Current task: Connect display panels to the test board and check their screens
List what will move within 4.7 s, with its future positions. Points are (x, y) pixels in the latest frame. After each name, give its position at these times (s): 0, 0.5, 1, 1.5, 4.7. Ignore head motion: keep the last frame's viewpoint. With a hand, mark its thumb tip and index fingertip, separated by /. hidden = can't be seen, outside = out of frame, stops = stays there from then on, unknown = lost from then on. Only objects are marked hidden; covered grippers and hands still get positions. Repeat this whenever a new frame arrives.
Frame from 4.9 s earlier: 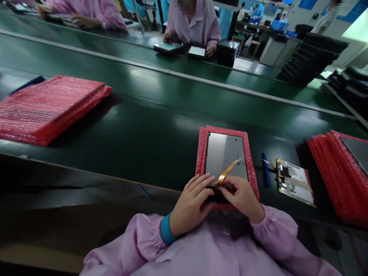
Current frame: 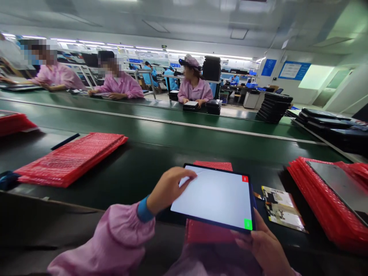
tablet display panel: (214, 197) (223, 193) (223, 205) (225, 205) (240, 205)
clear protective film: (212, 197) (220, 249) (214, 257) (219, 257) (230, 262)
left hand: (193, 182)/(194, 180) (187, 233)/(187, 225) (186, 225)/(186, 225) (187, 232)/(188, 231) (197, 242)/(198, 253)
right hand: (251, 233)/(251, 209) (262, 233)/(261, 209) (270, 248)/(263, 218) (270, 241)/(265, 217) (286, 255)/(280, 222)

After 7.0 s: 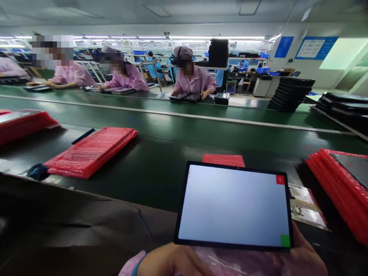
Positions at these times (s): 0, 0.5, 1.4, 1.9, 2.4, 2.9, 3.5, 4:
tablet display panel: (235, 205) (226, 199) (223, 200) (221, 202) (218, 191) (218, 192) (222, 193) (233, 182)
clear protective film: (236, 262) (231, 240) (222, 201) hidden hidden hidden hidden hidden
left hand: outside (180, 208)/(185, 198) (186, 186)/(185, 178) (191, 183)/(180, 167) (199, 178)/(197, 174) (198, 181)/(195, 173) (201, 180)/(195, 172) (207, 194)/(211, 183)
right hand: (288, 253)/(279, 220) (274, 249)/(268, 212) (272, 249)/(268, 212) (273, 255)/(265, 214) (228, 205)/(220, 191) (296, 188)/(289, 184) (286, 194)/(279, 186) (252, 211)/(240, 198)

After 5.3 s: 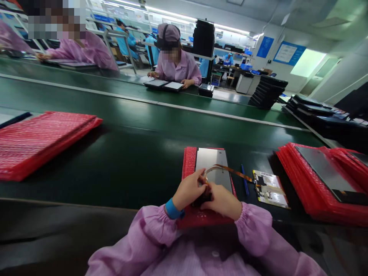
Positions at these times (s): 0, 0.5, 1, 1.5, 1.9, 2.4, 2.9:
orange flex ribbon cable: (221, 167) (223, 169) (214, 174) (213, 177) (213, 175) (213, 170) hidden
blue pen tool: (244, 179) (244, 179) (253, 166) (228, 190) (227, 192) (242, 193) (241, 184)
left hand: (203, 186)/(206, 170) (205, 185)/(206, 169) (201, 176)/(203, 163) (197, 183)/(200, 170) (197, 182)/(202, 177) (195, 178)/(197, 178) (188, 184)/(189, 177)
right hand: (201, 209)/(203, 194) (243, 167)/(252, 154) (239, 167)/(234, 159) (208, 183)/(216, 193) (209, 182)/(215, 194) (238, 187)/(233, 182) (276, 172)/(280, 166)

